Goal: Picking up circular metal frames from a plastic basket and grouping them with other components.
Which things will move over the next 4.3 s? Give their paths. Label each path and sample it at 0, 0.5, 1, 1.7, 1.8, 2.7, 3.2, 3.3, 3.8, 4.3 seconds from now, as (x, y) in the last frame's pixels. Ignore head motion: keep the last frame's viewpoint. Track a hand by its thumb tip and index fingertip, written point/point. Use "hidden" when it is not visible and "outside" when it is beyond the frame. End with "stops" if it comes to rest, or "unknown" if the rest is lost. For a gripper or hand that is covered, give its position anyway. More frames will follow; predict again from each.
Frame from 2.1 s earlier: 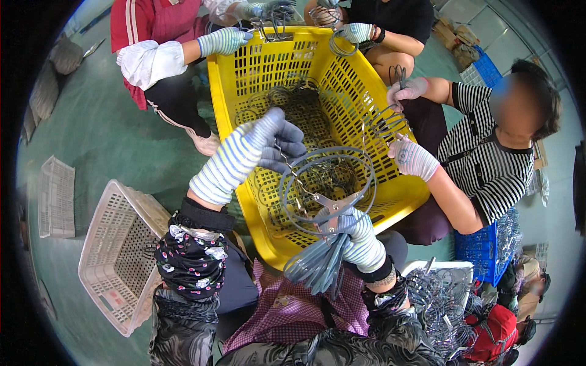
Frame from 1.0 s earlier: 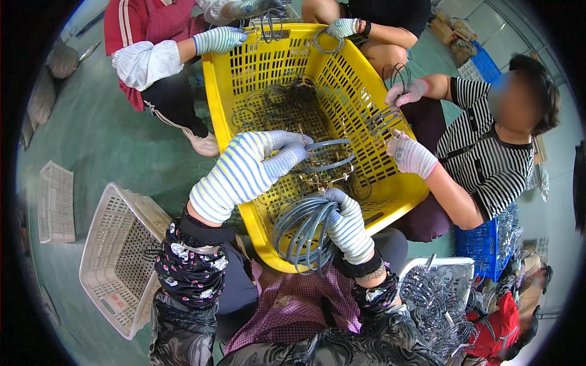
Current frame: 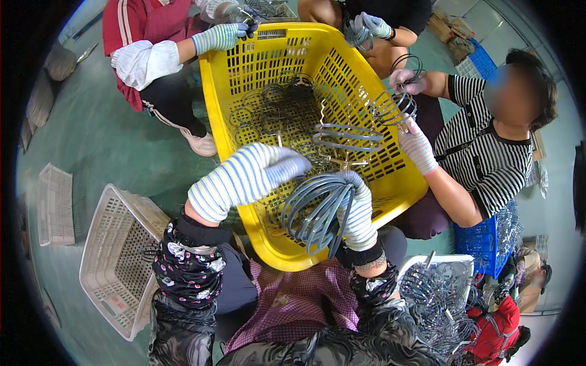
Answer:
three-pronged metal rack fitted with rings: (346, 144) (384, 144) (336, 153) (297, 187) (292, 192) (303, 195) (303, 184) (311, 176) (359, 126) (385, 135)
bundle of grey metal rings: (317, 210) (324, 212) (312, 229) (299, 252) (298, 253) (319, 249) (309, 245) (307, 244) (315, 203) (324, 215)
left hand: (304, 169)/(305, 167) (310, 166)/(311, 173) (256, 109)/(263, 111) (274, 119)/(276, 120) (279, 123)/(277, 122) (277, 154)/(278, 152) (277, 136)/(283, 140) (281, 141)/(286, 144) (302, 173)/(303, 167) (298, 173)/(308, 166)
right hand: (336, 186)/(333, 179) (346, 181)/(347, 166) (333, 203)/(322, 193) (311, 233)/(299, 226) (312, 232)/(296, 228) (329, 231)/(319, 225) (325, 225)/(312, 219) (325, 225)/(311, 217) (336, 182)/(338, 162) (341, 183)/(349, 167)

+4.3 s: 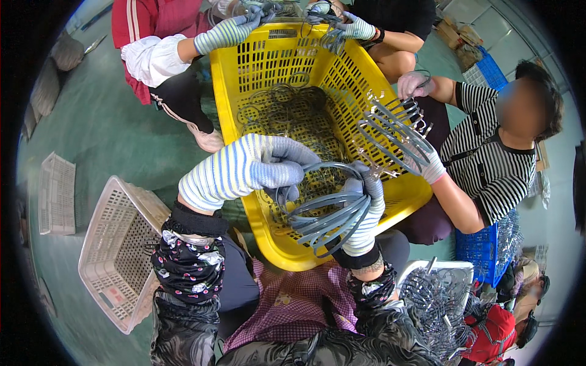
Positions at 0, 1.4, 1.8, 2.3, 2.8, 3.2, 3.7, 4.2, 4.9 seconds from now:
three-pronged metal rack fitted with rings: (392, 139) (295, 188) (294, 186) (298, 189) (301, 182) (319, 162) (297, 197) (317, 196) hidden
bundle of grey metal rings: (328, 216) (295, 251) (298, 249) (308, 245) (303, 249) (308, 238) (318, 277) (329, 316) outside
left hand: (306, 174)/(316, 167) (285, 126)/(287, 126) (286, 136)/(286, 136) (273, 141)/(271, 138) (274, 142)/(270, 141) (290, 141)/(296, 145) (295, 148)/(295, 144) (259, 115)/(276, 114) (280, 120)/(280, 118)
right hand: (346, 185)/(354, 170) (309, 236)/(298, 230) (311, 233)/(302, 226) (321, 227)/(314, 222) (317, 232)/(310, 225) (328, 217)/(321, 203) (323, 249)/(309, 241) (344, 288)/(334, 278) outside

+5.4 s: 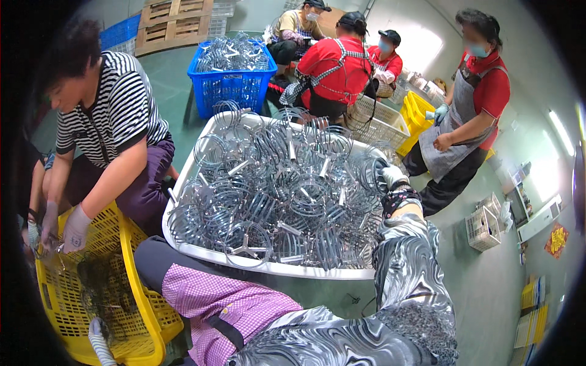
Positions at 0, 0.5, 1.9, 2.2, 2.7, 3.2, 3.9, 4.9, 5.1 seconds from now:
bundle of grey metal rings: (374, 176) hidden (138, 271) (132, 278) (115, 297) (137, 308) hidden (171, 304) (178, 317)
left hand: (99, 321)/(101, 319) (97, 333)/(98, 330) (103, 355)/(99, 353) (99, 354)/(97, 352) stops
right hand: (380, 172)/(378, 168) (376, 106)/(372, 103) (131, 260)/(129, 256) (123, 267)/(120, 265) (101, 287)/(97, 291) (126, 304)/(124, 305) (157, 301)/(158, 301) (159, 301)/(158, 298) (167, 317)/(166, 313)

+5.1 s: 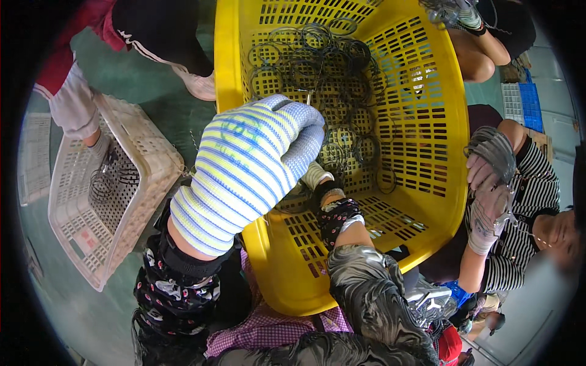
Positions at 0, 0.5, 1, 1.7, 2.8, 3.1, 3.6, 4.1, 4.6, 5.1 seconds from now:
bundle of grey metal rings: (295, 190) (323, 186) (349, 205) (352, 274) (449, 242) (384, 303) (335, 297) (369, 258) (341, 292) (310, 313)
three-pronged zigzag metal rack: hidden hidden (330, 156) (397, 152) (401, 137) (437, 191) (426, 239) (456, 204) (377, 219) (319, 259)
left hand: (336, 136)/(333, 122) (319, 130)/(315, 118) (311, 168)/(325, 141) (372, 146)/(359, 138) (369, 144)/(344, 132) (414, 214)/(396, 202) (394, 246)/(399, 227) (391, 263)/(393, 234) (375, 168)/(372, 112) (417, 242)/(419, 195)
right hand: (299, 176)/(302, 171) (323, 165)/(322, 156) (367, 193)/(360, 167) (395, 283)/(392, 232) (465, 256)/(481, 235) (424, 273)/(429, 219) (407, 252)/(377, 228) (417, 268)/(409, 208) (358, 267)/(356, 260) (319, 298)/(311, 290)

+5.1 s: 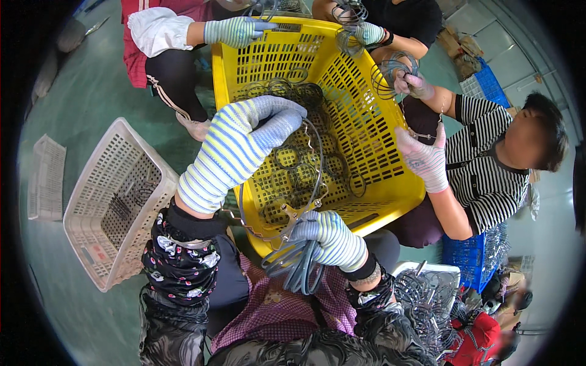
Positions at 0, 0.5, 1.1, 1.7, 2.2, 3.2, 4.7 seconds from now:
bundle of grey metal rings: (295, 264) (296, 264) (315, 254) (320, 250) (308, 235) (327, 204) (293, 255)
three-pronged zigzag metal rack: (288, 209) (289, 215) (300, 211) (327, 200) (329, 164) (360, 139) (294, 202)
left hand: (300, 121)/(304, 114) (304, 138)/(304, 134) (283, 167)/(275, 159) (306, 175)/(303, 180) (298, 125)/(301, 125) (324, 178)/(323, 177) (295, 126)/(292, 126)
right hand: (299, 249)/(289, 236) (301, 249)/(288, 239) (318, 238)/(310, 229) (329, 235)/(321, 226) (324, 214)/(318, 195) (347, 180)/(344, 166) (303, 235)/(291, 228)

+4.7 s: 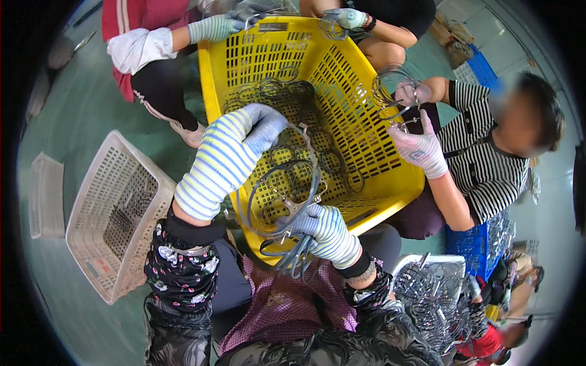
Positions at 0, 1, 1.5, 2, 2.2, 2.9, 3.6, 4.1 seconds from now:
bundle of grey metal rings: (291, 253) (332, 265) (288, 180) (275, 155) (271, 171) (282, 193) (301, 193) (326, 164)
three-pronged zigzag metal rack: (288, 201) (301, 219) (262, 103) (196, 75) (201, 78) (191, 83) (209, 85) (203, 87)
left hand: (280, 126)/(278, 125) (264, 188)/(265, 185) (245, 121)/(264, 119) (199, 113)/(205, 96) (203, 107)/(211, 97) (188, 111)/(196, 105) (208, 108)/(206, 106) (199, 111)/(202, 117)
right hand: (300, 233)/(287, 227) (330, 245)/(320, 236) (288, 164)/(266, 145) (273, 146)/(265, 141) (270, 157)/(268, 150) (282, 184)/(276, 176) (307, 183)/(313, 179) (329, 163)/(326, 156)

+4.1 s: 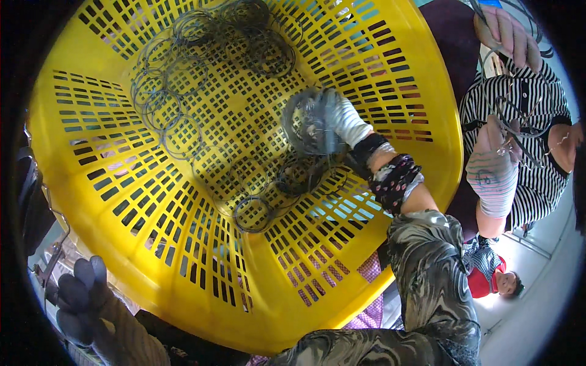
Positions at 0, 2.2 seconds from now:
bundle of grey metal rings: (311, 122) (397, 354)
left hand: (85, 314)/(98, 322) (70, 266)/(59, 234)
right hand: (317, 120)/(309, 108) (474, 314)/(462, 309)

